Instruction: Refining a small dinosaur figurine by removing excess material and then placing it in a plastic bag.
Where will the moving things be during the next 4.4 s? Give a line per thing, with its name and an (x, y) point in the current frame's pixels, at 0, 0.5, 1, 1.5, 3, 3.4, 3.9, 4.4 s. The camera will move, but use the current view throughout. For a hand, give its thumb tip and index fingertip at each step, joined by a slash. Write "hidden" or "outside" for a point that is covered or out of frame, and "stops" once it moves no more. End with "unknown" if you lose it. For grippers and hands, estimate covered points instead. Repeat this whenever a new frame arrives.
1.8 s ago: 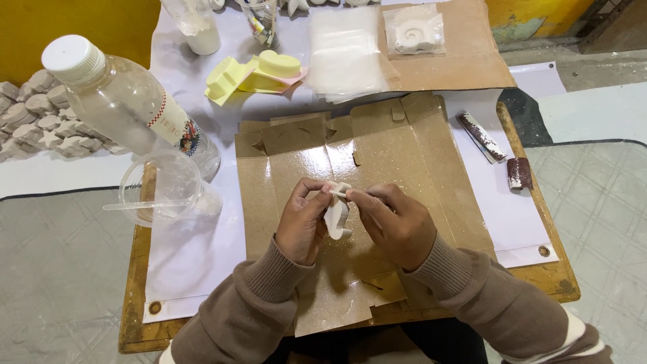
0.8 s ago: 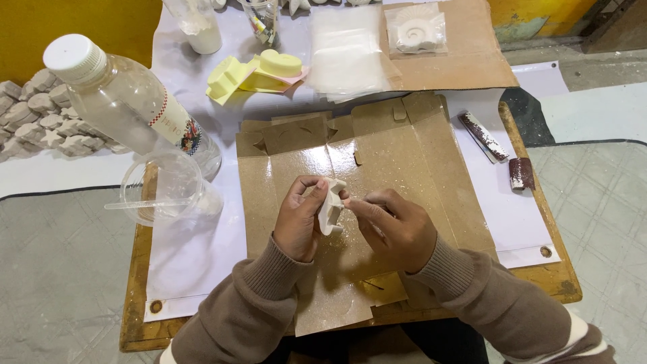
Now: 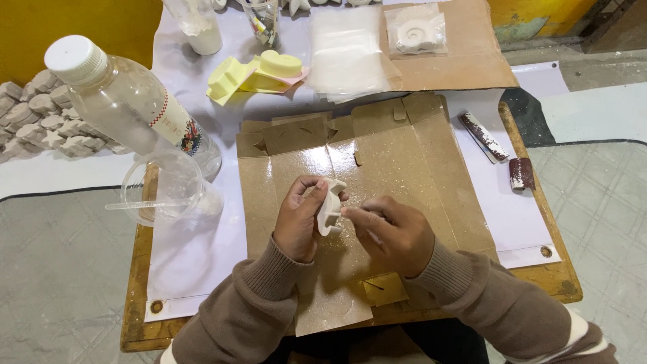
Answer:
white plaster dinosaur figurine: (331, 207) (331, 209) (328, 210) (325, 212) (309, 192) (308, 191) (306, 190) (325, 195)
flat wooden craft stick: (337, 214) (341, 206) (330, 230) (332, 233) (340, 193) (338, 197) (343, 193) (350, 196)
left hand: (321, 178)/(324, 179) (323, 183)/(324, 182) (328, 181)/(327, 180) (327, 183)/(326, 177) (328, 189)/(308, 166) (329, 189)/(308, 165) (313, 180)/(298, 161) (320, 179)/(318, 168)
right hand: (351, 218)/(343, 207) (363, 206)/(347, 203) (351, 227)/(335, 226) (352, 228)/(341, 230) (370, 202)/(350, 193) (366, 208)/(347, 197) (363, 205)/(351, 193) (366, 201)/(355, 193)

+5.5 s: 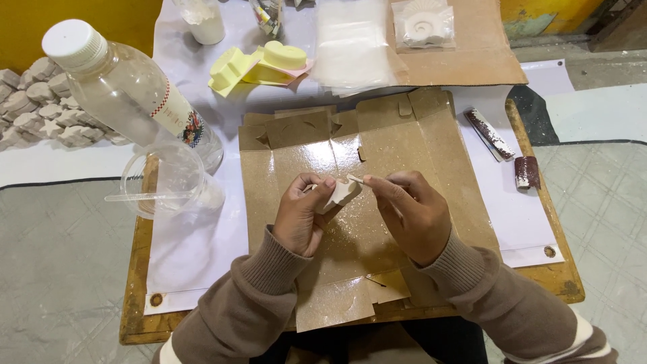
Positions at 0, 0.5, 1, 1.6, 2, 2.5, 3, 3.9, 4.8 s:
flat wooden craft stick: (358, 180) (357, 181) (357, 181) (350, 185) (347, 188) (346, 190) (343, 197) (343, 190) (343, 184)
left hand: (329, 177)/(319, 181) (330, 177)/(316, 189) (340, 183)/(337, 178) (337, 182)/(336, 180) (337, 182)/(335, 183) (335, 182)/(332, 184) (332, 182)/(330, 186) (325, 189)/(337, 175) (329, 184)/(334, 170)
right hand: (381, 186)/(368, 179) (380, 188)/(366, 182) (379, 188)/(364, 180) (374, 192)/(359, 185) (373, 196)/(357, 188) (373, 197)/(356, 190) (368, 202)/(350, 195) (367, 198)/(350, 187) (373, 196)/(352, 186)

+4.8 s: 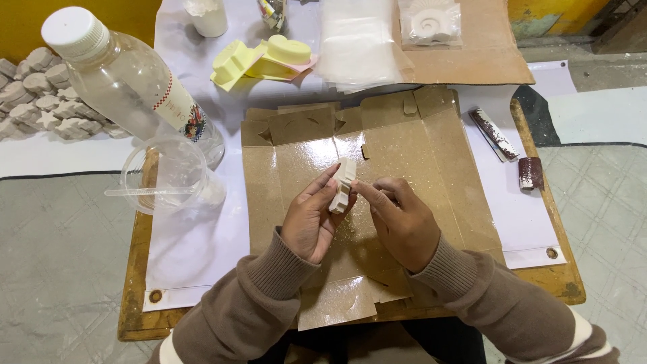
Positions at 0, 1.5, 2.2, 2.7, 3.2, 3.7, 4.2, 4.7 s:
white plaster dinosaur figurine: (343, 185) (344, 184) (341, 183) (329, 181) (331, 182) (331, 182) (329, 188) (328, 188)
flat wooden craft stick: (347, 182) (345, 191) (341, 199) (346, 195) (345, 189) (345, 192) stops
left hand: (333, 182)/(337, 168) (334, 183)/(336, 167) (330, 180)/(336, 167) (321, 175)/(322, 168) (330, 180)/(314, 162) (331, 180)/(320, 161) (326, 179)/(312, 170) (326, 178)/(311, 170)
right hand: (377, 195)/(357, 184) (375, 201)/(353, 192) (371, 208)/(349, 199) (377, 204)/(356, 194) (375, 200)/(355, 191) (373, 203)/(353, 193) (374, 203)/(353, 193) (371, 207)/(350, 197)

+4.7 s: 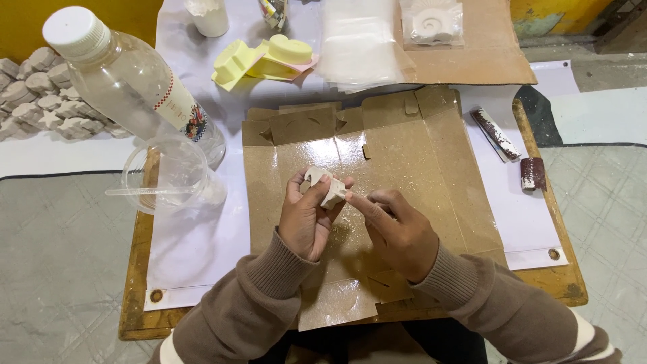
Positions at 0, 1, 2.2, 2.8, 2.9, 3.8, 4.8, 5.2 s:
white plaster dinosaur figurine: (329, 188) (331, 189) (329, 186) (328, 186) (328, 187) (324, 181) (323, 176) (327, 174)
flat wooden craft stick: (342, 194) (335, 209) (344, 198) (335, 212) (342, 206) (353, 182) (417, 128) (437, 158)
left hand: (326, 178)/(312, 170) (328, 178)/(311, 169) (326, 177)/(320, 172) (326, 177)/(320, 170) (324, 180)/(319, 172) (331, 180)/(317, 167) (308, 173)/(306, 164) (333, 179)/(317, 160)
right hand: (372, 207)/(350, 197) (364, 215)/(341, 208) (373, 209)/(353, 199) (365, 217)/(341, 208) (372, 216)/(353, 206) (380, 190)/(361, 180) (428, 144)/(421, 131) (363, 209)/(339, 164)

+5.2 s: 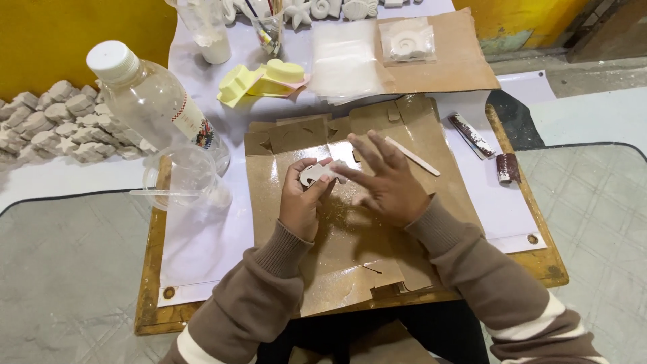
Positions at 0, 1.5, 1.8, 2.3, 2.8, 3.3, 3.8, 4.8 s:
white plaster dinosaur figurine: (322, 174) (341, 181) (334, 179) (340, 182) (343, 181) (344, 185) (344, 181) (331, 178)
left hand: (328, 178)/(313, 162) (345, 191)/(323, 157) (342, 187)/(324, 161) (347, 191)/(335, 169) (346, 187)/(329, 162) (352, 195)/(334, 169) (345, 189)/(326, 164) (333, 186)/(307, 168)
right hand: (356, 205)/(333, 164) (376, 194)/(360, 148) (375, 211)/(349, 184) (349, 232)/(353, 174) (354, 213)/(372, 204) (355, 210)/(362, 187) (367, 217)/(367, 163) (366, 238)/(354, 197)

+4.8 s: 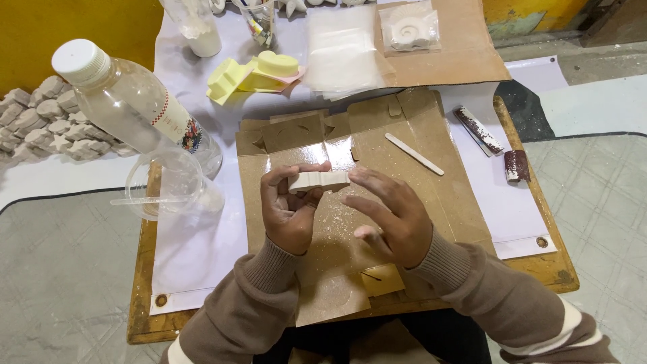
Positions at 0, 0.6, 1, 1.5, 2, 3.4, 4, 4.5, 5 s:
white plaster dinosaur figurine: (319, 181) (322, 181) (318, 178) (334, 188) (345, 200) (334, 172) (330, 183) (329, 189) (338, 196)
left hand: (321, 189)/(295, 172) (322, 191)/(297, 175) (318, 184)/(292, 166) (325, 185)/(320, 166) (339, 185)/(344, 177) (323, 177)/(330, 180) (330, 183)/(327, 179) (322, 187)/(331, 174) (328, 194)/(343, 175)
right hand: (355, 240)/(344, 199) (357, 228)/(353, 181) (360, 226)/(360, 181) (363, 204)/(367, 168) (353, 218)/(347, 172) (368, 228)/(367, 159) (361, 227)/(361, 169) (372, 211)/(352, 174) (383, 217)/(349, 185)

